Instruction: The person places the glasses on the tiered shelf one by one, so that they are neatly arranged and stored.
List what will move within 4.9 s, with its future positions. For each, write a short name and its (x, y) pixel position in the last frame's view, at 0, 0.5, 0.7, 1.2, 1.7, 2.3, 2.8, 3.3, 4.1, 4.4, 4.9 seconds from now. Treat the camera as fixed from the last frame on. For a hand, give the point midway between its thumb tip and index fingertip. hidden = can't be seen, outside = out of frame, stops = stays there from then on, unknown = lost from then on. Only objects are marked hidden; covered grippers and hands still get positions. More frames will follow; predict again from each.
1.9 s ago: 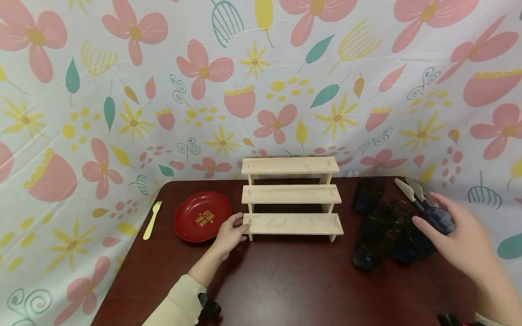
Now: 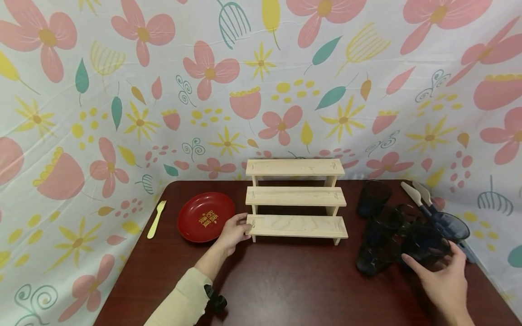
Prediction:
tall blue glass: (424, 247) (429, 244) (438, 238) (452, 211) (395, 176) (318, 152) (282, 149) (274, 148) (269, 149) stops
right hand: (439, 247) (442, 244) (448, 239) (462, 207) (403, 172) (327, 148) (291, 145) (282, 144) (287, 140) (299, 140) (346, 163)

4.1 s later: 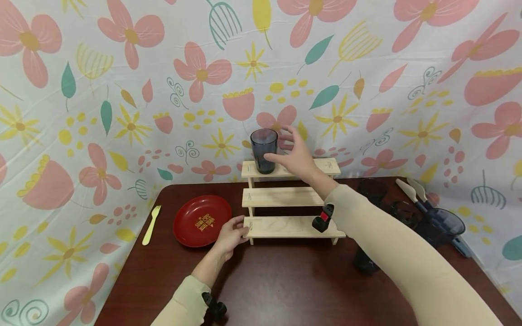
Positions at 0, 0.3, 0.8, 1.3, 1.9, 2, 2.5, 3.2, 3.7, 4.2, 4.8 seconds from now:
tall blue glass: (364, 263) (364, 263) (364, 263) (364, 263) (364, 263) (364, 263) (379, 253) (378, 256) (373, 246) (368, 211) (339, 162)
right hand: (282, 140) (294, 140) (342, 163) (384, 205) (388, 233) (387, 237) (383, 246) (384, 250) (381, 241) (374, 207) (346, 157)

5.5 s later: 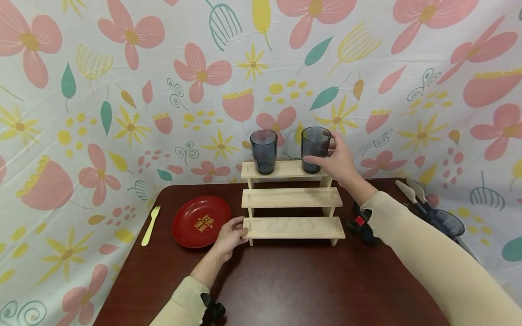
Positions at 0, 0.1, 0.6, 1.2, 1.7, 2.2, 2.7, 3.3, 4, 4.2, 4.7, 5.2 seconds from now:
smoky gray glass: (376, 230) (376, 230) (376, 230) (376, 230) (376, 230) (376, 230) (376, 230) (383, 224) (382, 224) (381, 221) (370, 209) (343, 193)
right hand: (324, 143) (324, 143) (327, 143) (346, 151) (374, 171) (388, 196) (390, 208) (392, 218) (391, 219) (390, 217) (380, 203) (351, 187)

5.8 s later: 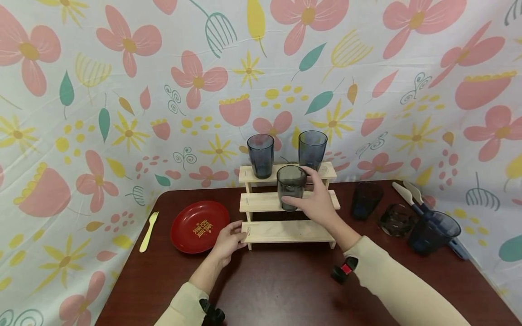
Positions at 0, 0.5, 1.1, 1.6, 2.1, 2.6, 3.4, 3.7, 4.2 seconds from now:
smoky gray glass: (291, 187) (268, 188) stops
right hand: (300, 182) (277, 181) (276, 181) (294, 184) (334, 183) (369, 183) (378, 192) (376, 195) (375, 196)

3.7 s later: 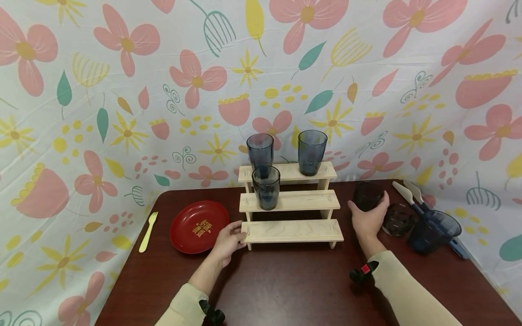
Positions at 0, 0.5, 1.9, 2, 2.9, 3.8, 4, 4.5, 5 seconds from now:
smoky gray glass: (368, 197) (367, 197) (348, 183) (342, 183) (315, 185) stops
right hand: (377, 194) (376, 196) (355, 178) (350, 179) (322, 180) (355, 178) (381, 178) (435, 198) (453, 218)

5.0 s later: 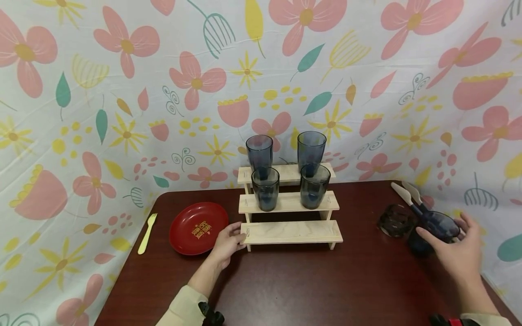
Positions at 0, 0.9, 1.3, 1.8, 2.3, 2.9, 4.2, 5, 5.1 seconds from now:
tall blue glass: (434, 234) (435, 233) (434, 228) (403, 222) (358, 225) (307, 221) (271, 222) stops
right hand: (451, 219) (448, 227) (447, 221) (414, 216) (366, 218) (315, 216) (279, 217) (312, 228) (322, 228)

